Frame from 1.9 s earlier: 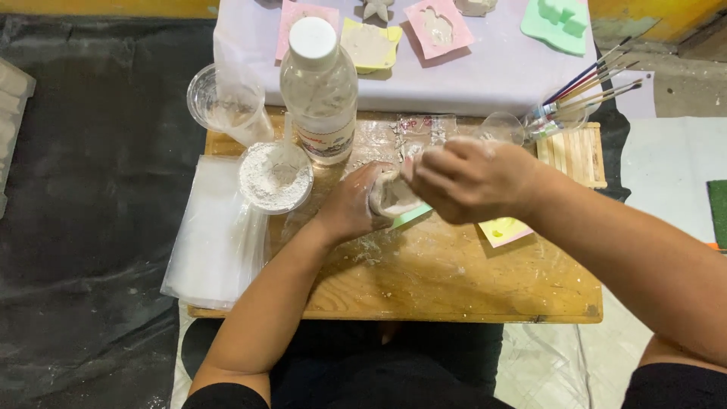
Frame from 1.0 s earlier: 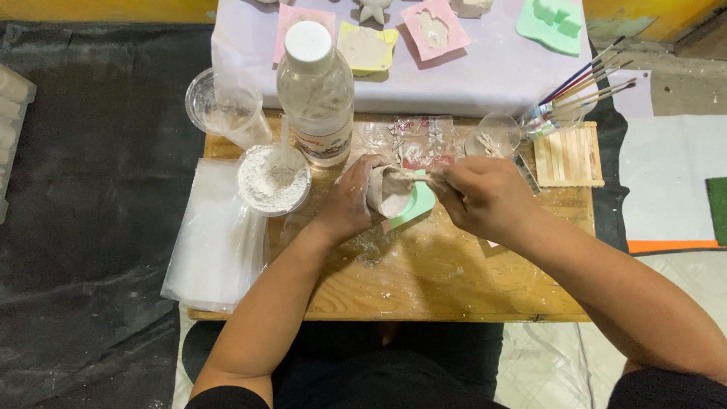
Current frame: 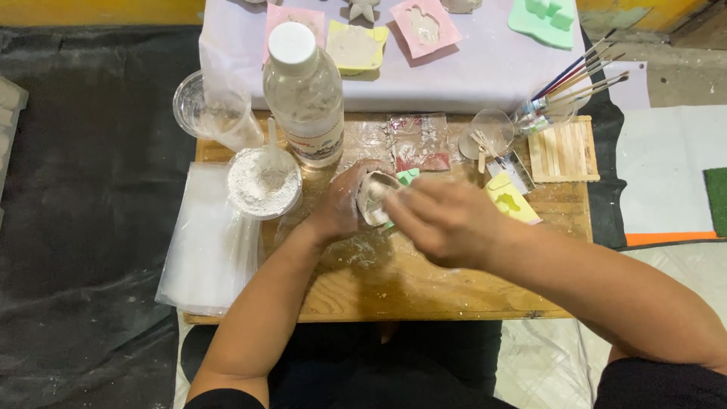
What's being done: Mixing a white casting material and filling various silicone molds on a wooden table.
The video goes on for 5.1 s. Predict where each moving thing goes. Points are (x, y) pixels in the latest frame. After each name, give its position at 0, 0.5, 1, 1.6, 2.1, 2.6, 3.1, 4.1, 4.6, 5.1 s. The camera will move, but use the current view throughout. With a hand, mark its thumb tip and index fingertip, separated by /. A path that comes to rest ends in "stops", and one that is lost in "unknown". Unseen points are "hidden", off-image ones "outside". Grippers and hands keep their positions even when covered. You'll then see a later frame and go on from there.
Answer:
small plastic mixing cup coated in plaster: (378, 197) (381, 193) (379, 191) (371, 181) (379, 178) (373, 180) (371, 186) (367, 170) (369, 176) (367, 181)
plaster-coated spatula with black handle: (384, 193) (397, 187) (415, 189) (420, 187) (411, 178) (403, 172) (388, 185) (388, 159) (396, 172) (386, 183)
mint green silicone mold with pink edge: (407, 182) (407, 182) (407, 182) (407, 182) (407, 182) (407, 182) (407, 182) (414, 207) (404, 198) (404, 198)
left hand: (399, 219)/(388, 173) (402, 205)/(389, 170) (392, 201)/(376, 163) (370, 205)/(374, 159) (345, 161)/(367, 177) (341, 156)/(382, 160) (348, 165)/(371, 175) (333, 159)/(367, 155) (336, 152)/(377, 155) (346, 155)/(376, 160)
right hand: (403, 209)/(383, 203) (429, 203)/(411, 193) (431, 198)/(429, 193) (431, 188)/(427, 189) (431, 184)/(427, 183) (415, 184)/(414, 182) (401, 186)/(394, 185) (439, 191)/(438, 204) (414, 203)/(436, 155) (404, 192)/(407, 181)

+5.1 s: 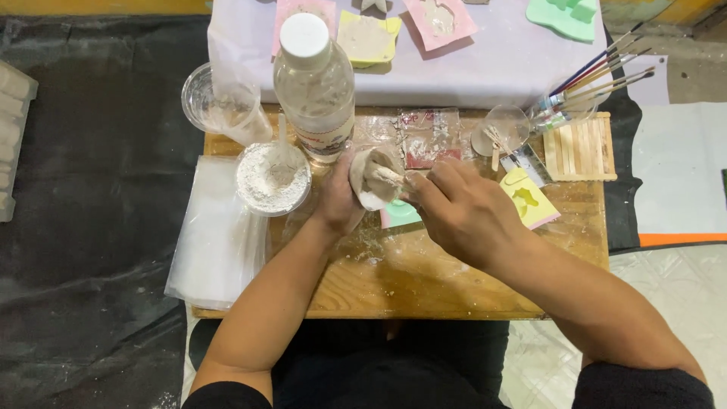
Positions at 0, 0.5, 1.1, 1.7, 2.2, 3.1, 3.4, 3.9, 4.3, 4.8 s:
small plastic mixing cup coated in plaster: (376, 177) (373, 182) (376, 188) (382, 186) (380, 185) (390, 181) (393, 180) (397, 179) (409, 181) (413, 180)
plaster-coated spatula with black handle: (396, 181) (380, 187) (383, 202) (402, 191) (406, 188) (424, 187) (430, 180) (434, 183) stops
left hand: (354, 151)/(386, 156) (354, 152)/(392, 166) (364, 162)/(394, 169) (365, 166)/(384, 180) (345, 165)/(379, 165) (352, 166)/(382, 165) (352, 163)/(377, 158) (373, 158)/(402, 154) (387, 159)/(415, 153) (394, 160)/(418, 153)
right hand: (415, 190)/(417, 179) (390, 208)/(385, 200) (404, 228)/(394, 223) (431, 216)/(414, 204) (423, 203)/(426, 199) (445, 202)/(434, 190) (445, 190)/(443, 182) (442, 187)/(448, 188) (444, 184)/(442, 180) (448, 189)/(439, 180)

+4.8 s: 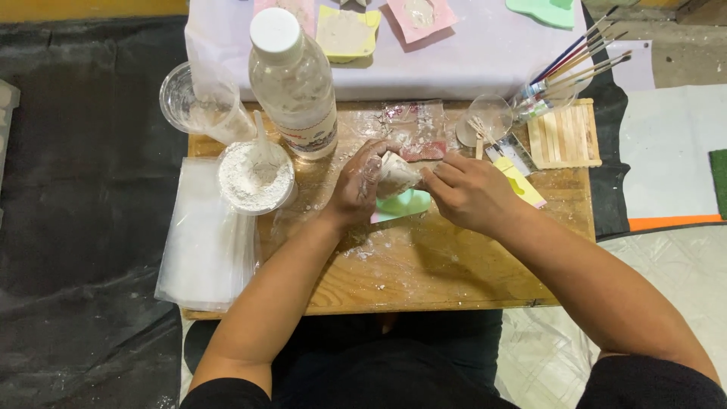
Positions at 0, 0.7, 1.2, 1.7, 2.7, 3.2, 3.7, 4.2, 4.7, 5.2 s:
small plastic mixing cup coated in plaster: (395, 174) (385, 172) (381, 166) (386, 169) (382, 173) (382, 173) (371, 175) (375, 178) (374, 175) (379, 183)
plaster-coated spatula with black handle: (421, 177) (421, 194) (424, 201) (426, 196) (417, 211) (440, 207) (404, 195) (409, 188) (411, 196) (415, 203)
left hand: (375, 154)/(399, 146) (362, 150)/(388, 142) (355, 150)/(383, 147) (357, 150)/(380, 148) (356, 156)/(374, 158) (358, 161)/(375, 162) (338, 169)/(372, 172) (351, 154)/(381, 150) (352, 152)/(380, 150) (358, 155)/(386, 155)
right hand: (432, 181)/(423, 173) (439, 198)/(436, 192) (445, 207)/(446, 210) (445, 199)/(444, 201) (432, 214)/(432, 219) (468, 212)/(464, 213) (422, 202)/(423, 201) (425, 197)/(430, 201) (407, 203)/(412, 203) (414, 206)/(420, 207)

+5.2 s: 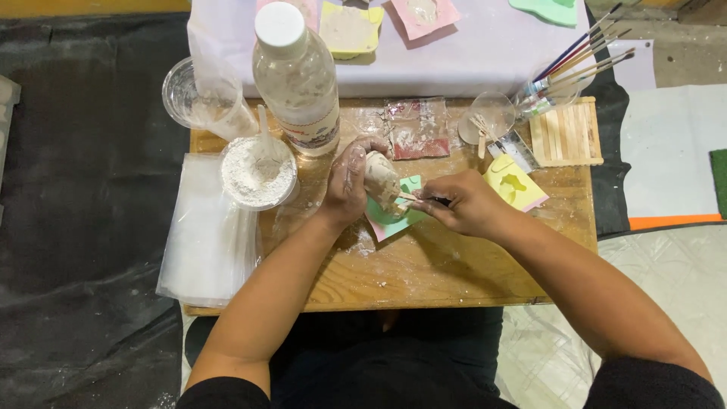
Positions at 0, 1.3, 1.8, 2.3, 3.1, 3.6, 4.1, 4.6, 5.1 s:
small plastic mixing cup coated in plaster: (382, 180) (374, 166) (368, 163) (375, 168) (378, 165) (375, 165) (390, 177) (389, 162) (386, 162)
plaster-coated spatula with black handle: (417, 200) (422, 193) (417, 198) (419, 204) (440, 207) (450, 194) (438, 200) (426, 212) (446, 221)
left hand: (360, 151)/(389, 151) (339, 158)/(365, 154) (337, 158)/(358, 148) (350, 155)/(363, 152) (360, 151)/(365, 157) (345, 154)/(367, 153) (379, 165)/(377, 161) (388, 160)/(370, 152) (387, 161)/(368, 150)
right hand: (416, 203)/(422, 204) (442, 197)/(440, 194) (437, 202)/(440, 210) (440, 207)/(440, 211) (469, 219)/(464, 220) (475, 199)/(471, 195) (455, 202)/(456, 207) (443, 220)/(447, 232) (469, 230)/(468, 238)

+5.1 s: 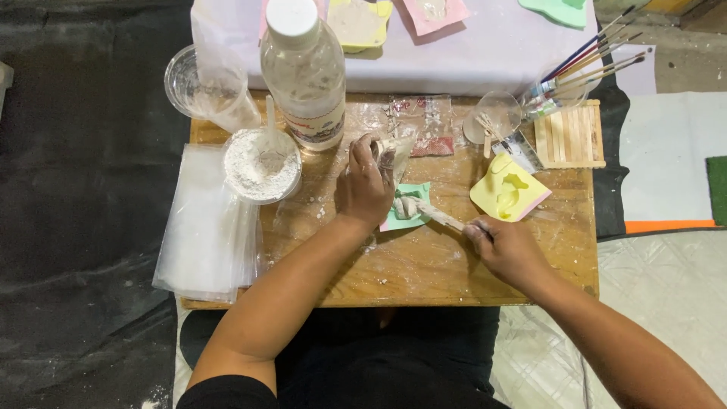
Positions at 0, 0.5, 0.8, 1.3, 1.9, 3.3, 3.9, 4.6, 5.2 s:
small plastic mixing cup coated in plaster: (392, 159) (383, 165) (382, 170) (386, 160) (377, 166) (373, 179) (383, 183) (387, 182) (396, 178)
plaster-coated spatula with black handle: (449, 220) (458, 200) (438, 206) (410, 173) (403, 170) (385, 225) (388, 228) (395, 219) (413, 212)
left hand: (393, 158)/(373, 146) (351, 148)/(382, 141) (343, 140)/(391, 140) (351, 136)/(386, 130) (346, 136)/(393, 138) (337, 146)/(370, 147) (347, 160)/(387, 157) (359, 158)/(385, 146) (364, 162)/(393, 154)
right hand: (472, 230)/(470, 237) (484, 215)/(470, 213) (460, 221)/(461, 217) (431, 205)/(420, 193) (434, 190)/(418, 181) (388, 235)/(380, 230) (393, 234)/(384, 238) (406, 231)/(395, 239) (404, 211)/(402, 233)

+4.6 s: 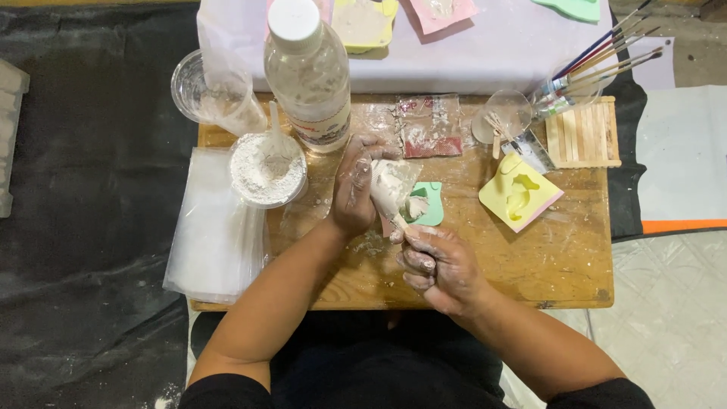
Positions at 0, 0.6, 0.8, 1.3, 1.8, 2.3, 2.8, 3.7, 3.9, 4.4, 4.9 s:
small plastic mixing cup coated in plaster: (392, 185) (402, 181) (396, 180) (373, 183) (378, 187) (394, 188) (389, 189) (392, 151) (398, 129) (392, 126) (381, 134)
plaster-coated spatula with black handle: (401, 222) (419, 215) (411, 211) (401, 200) (394, 225) (396, 237) (410, 228) (465, 187) (468, 153) (432, 108) (424, 225)
left hand: (364, 161)/(390, 149) (369, 165)/(398, 156) (376, 165)/(401, 162) (351, 164)/(384, 156) (361, 171)/(387, 165) (367, 174)/(396, 159) (359, 177)/(392, 163) (370, 156)/(386, 131) (368, 144)/(391, 133) (371, 148)/(362, 134) (373, 195)/(364, 212)
right hand: (412, 234)/(401, 242) (410, 214)/(408, 236) (410, 217)/(412, 222) (409, 211)/(413, 215) (401, 227)/(396, 241) (406, 231)/(401, 246) (411, 221)/(408, 233) (481, 198)/(466, 211) (474, 172)/(458, 172) (440, 118)/(430, 132) (431, 236)/(436, 244)

